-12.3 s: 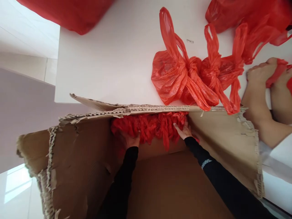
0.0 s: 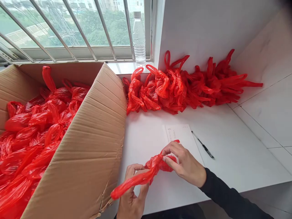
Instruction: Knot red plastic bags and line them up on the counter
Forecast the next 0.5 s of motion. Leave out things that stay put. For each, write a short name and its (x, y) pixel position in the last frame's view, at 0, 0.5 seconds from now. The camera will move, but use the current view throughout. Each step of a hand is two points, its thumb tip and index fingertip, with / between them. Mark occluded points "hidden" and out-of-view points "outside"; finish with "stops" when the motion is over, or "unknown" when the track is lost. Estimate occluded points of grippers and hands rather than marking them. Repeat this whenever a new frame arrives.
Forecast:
left hand: (147, 176)/(150, 177) (155, 168)/(156, 173)
right hand: (167, 157)/(164, 159) (166, 163)/(165, 165)

